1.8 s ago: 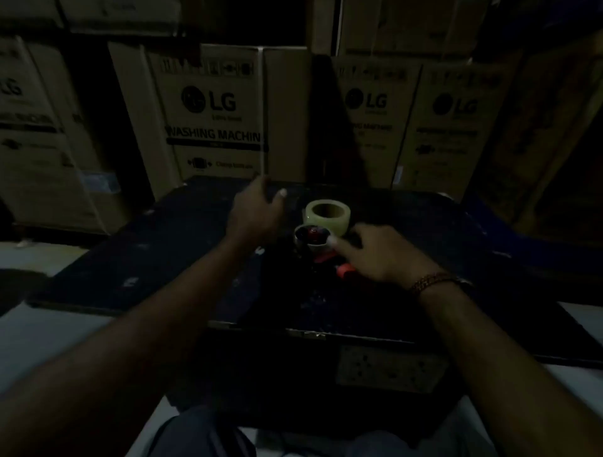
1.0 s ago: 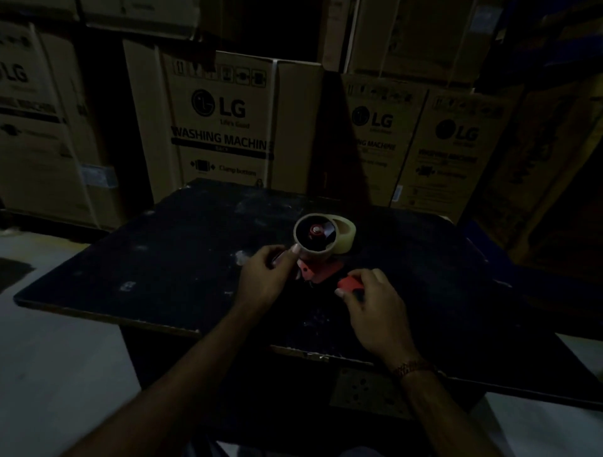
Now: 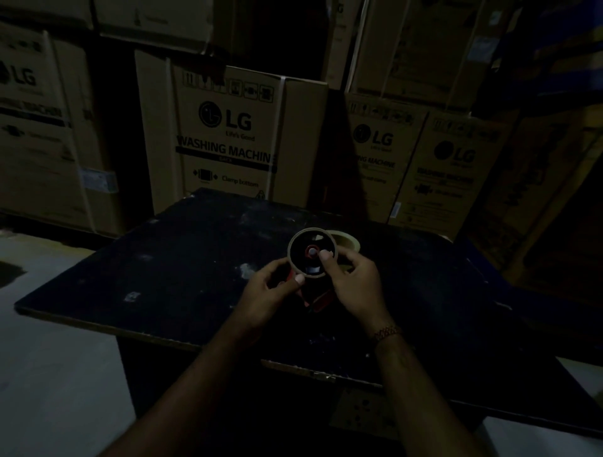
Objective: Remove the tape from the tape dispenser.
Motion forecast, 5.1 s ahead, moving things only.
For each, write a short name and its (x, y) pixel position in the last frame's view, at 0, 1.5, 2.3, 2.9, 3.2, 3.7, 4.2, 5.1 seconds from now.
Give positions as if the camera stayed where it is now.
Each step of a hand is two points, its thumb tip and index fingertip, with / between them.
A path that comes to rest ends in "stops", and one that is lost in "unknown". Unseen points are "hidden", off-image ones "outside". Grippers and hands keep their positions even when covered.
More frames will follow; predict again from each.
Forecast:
left hand: (301, 274)/(301, 260) (299, 253)/(295, 247) (299, 252)/(293, 252) (300, 253)/(293, 255) (299, 253)/(292, 254) (300, 251)/(292, 255) (295, 252)/(289, 257) (298, 247)/(285, 253)
right hand: (323, 248)/(327, 246) (310, 254)/(317, 247) (304, 250)/(320, 250) (308, 251)/(323, 251) (307, 250)/(324, 250) (308, 247)/(325, 250) (309, 248)/(327, 250) (309, 252)/(324, 254)

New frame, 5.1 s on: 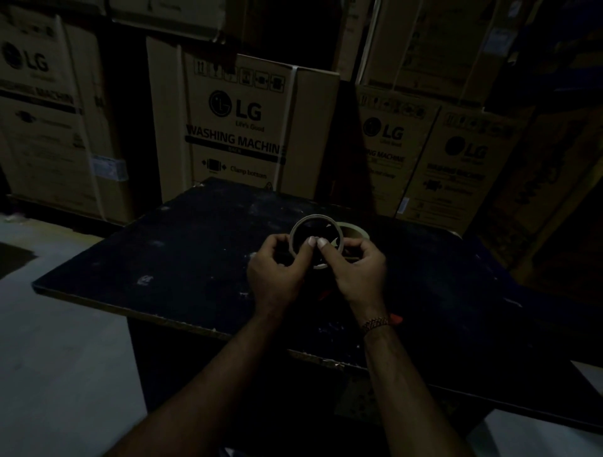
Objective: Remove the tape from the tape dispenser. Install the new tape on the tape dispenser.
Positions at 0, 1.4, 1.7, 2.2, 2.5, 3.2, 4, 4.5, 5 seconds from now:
red and black tape dispenser: (320, 287) (331, 273) (331, 274) (330, 274) (324, 274) stops
empty white tape core: (317, 241) (368, 246) (419, 271) (429, 292) (440, 292) stops
yellowish clear tape roll: (351, 237) (351, 237) (351, 237) (351, 237) (342, 235) (368, 214) (349, 206) (347, 211) (357, 210)
left hand: (311, 236)/(297, 242) (318, 243)/(309, 255) (306, 240)/(303, 253) (302, 239)/(302, 250) (275, 238)/(282, 234) (290, 231)/(281, 234) (314, 201)/(310, 186) (307, 200)/(310, 201) (310, 207)/(293, 191)
right hand: (321, 241)/(335, 244) (385, 230)/(383, 263) (439, 249)/(452, 285) (433, 269)/(470, 287) (334, 243)/(346, 234) (354, 230)/(361, 224) (331, 234)/(339, 228) (334, 234)/(338, 225) (355, 220)/(348, 218)

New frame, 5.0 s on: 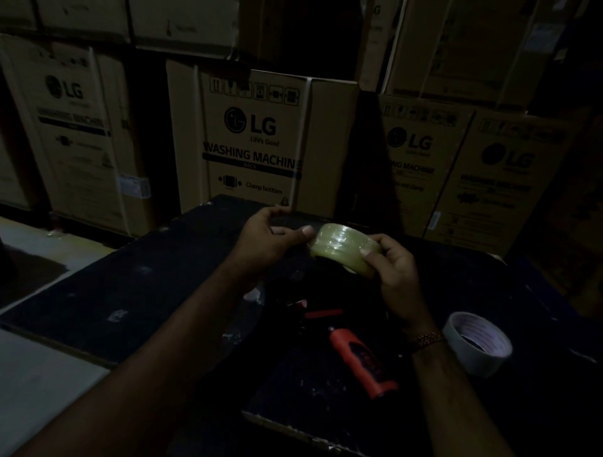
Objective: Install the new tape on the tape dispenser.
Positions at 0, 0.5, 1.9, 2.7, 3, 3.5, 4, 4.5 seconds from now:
red and black tape dispenser: (322, 311) (325, 311) (311, 305) (319, 310) (335, 312) (336, 316) stops
yellowish clear tape roll: (345, 250) (357, 248) (352, 260) (343, 268) (353, 264) (350, 262) stops
left hand: (308, 232)/(291, 213) (315, 247)/(290, 242) (282, 257)/(280, 257) (291, 256)/(296, 253) (336, 244)/(332, 254) (338, 249)/(336, 267) (333, 248)/(332, 266) (327, 259)/(330, 261)
right hand: (363, 249)/(355, 246) (366, 238)/(370, 235) (371, 237)/(351, 239) (356, 238)/(338, 246) (362, 235)/(344, 245) (357, 242)/(342, 240) stops

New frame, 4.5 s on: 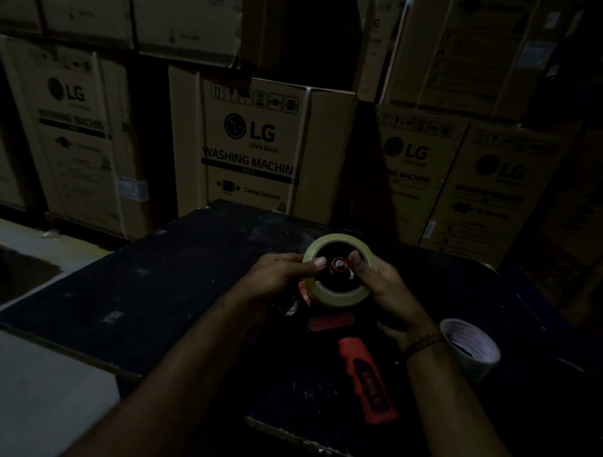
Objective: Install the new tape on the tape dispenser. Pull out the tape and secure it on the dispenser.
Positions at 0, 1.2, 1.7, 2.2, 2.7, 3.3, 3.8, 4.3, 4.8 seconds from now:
red and black tape dispenser: (331, 320) (333, 319) (344, 302) (337, 289) (321, 286) (318, 289) (320, 294) (319, 255) (325, 265)
yellowish clear tape roll: (339, 269) (337, 267) (356, 256) (364, 249) (364, 262) (360, 280) (357, 282) (355, 273) (347, 274)
left hand: (321, 264)/(324, 267) (330, 276)/(325, 271) (331, 243)/(303, 232) (327, 214)/(317, 241) (308, 208)/(334, 243) (329, 236)/(318, 259) (325, 245)/(329, 258) (348, 272)/(310, 219) (339, 291)/(312, 220)
right hand: (352, 253)/(337, 251) (361, 247)/(336, 255) (380, 233)/(355, 245) (391, 239)/(376, 230) (387, 248)/(376, 244) (383, 262)/(366, 264) (389, 272)/(373, 269) (389, 232)/(385, 243) (361, 240)/(368, 250)

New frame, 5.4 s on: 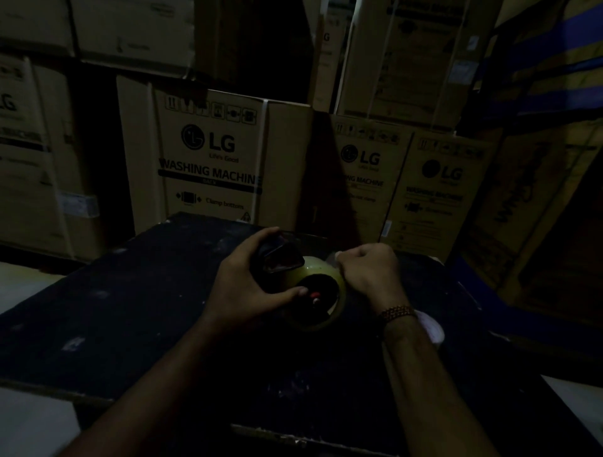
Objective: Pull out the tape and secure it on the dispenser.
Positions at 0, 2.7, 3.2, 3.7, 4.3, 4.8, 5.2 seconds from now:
red and black tape dispenser: (281, 269) hidden hidden (228, 296) stops
yellowish clear tape roll: (314, 293) (266, 269) (277, 276) (276, 273) (287, 283) (293, 287) (296, 292)
right hand: (339, 254)/(336, 261) (334, 230)/(331, 222) (346, 236)/(349, 214) (287, 264)/(298, 274) (304, 260)/(315, 279) (304, 258)/(294, 268) (304, 263)/(299, 269)

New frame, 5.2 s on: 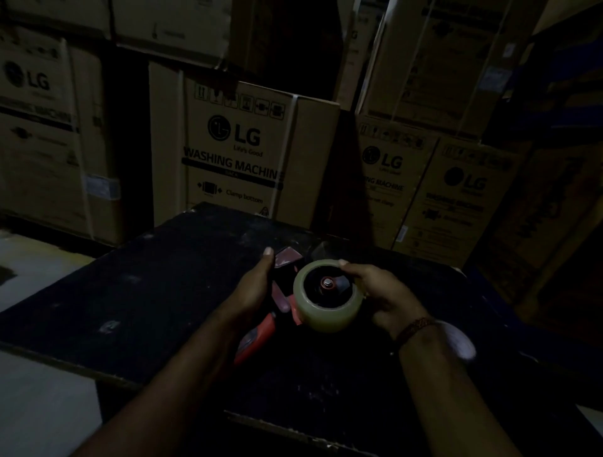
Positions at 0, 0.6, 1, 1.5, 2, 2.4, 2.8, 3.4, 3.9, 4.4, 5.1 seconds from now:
red and black tape dispenser: (280, 297) (292, 307) (302, 316) (309, 323) (307, 323) (305, 324) (303, 326) (303, 326) (303, 326) (299, 318) (299, 327)
yellowish clear tape roll: (328, 295) (339, 308) (346, 322) (349, 330) (346, 331) (343, 331) (343, 339) (344, 336) (335, 328) (334, 330) (336, 312)
left hand: (268, 249)/(294, 297) (291, 253)/(310, 298) (309, 257)/(317, 282) (308, 261)/(310, 260) (305, 261)/(307, 261) (304, 260)/(306, 266) (326, 291)/(324, 274) (314, 292)/(307, 289) (292, 288)/(291, 290) (284, 289)/(282, 292) (275, 293)/(278, 296)
right hand: (337, 266)/(330, 271) (343, 269)/(334, 282) (338, 265)/(332, 278) (348, 283)/(339, 286) (352, 288)/(342, 286) (336, 287)/(336, 286) (325, 292)/(336, 290) (320, 301)/(333, 278) (306, 316)/(333, 308) (308, 326)/(328, 289) (297, 318)/(321, 310)

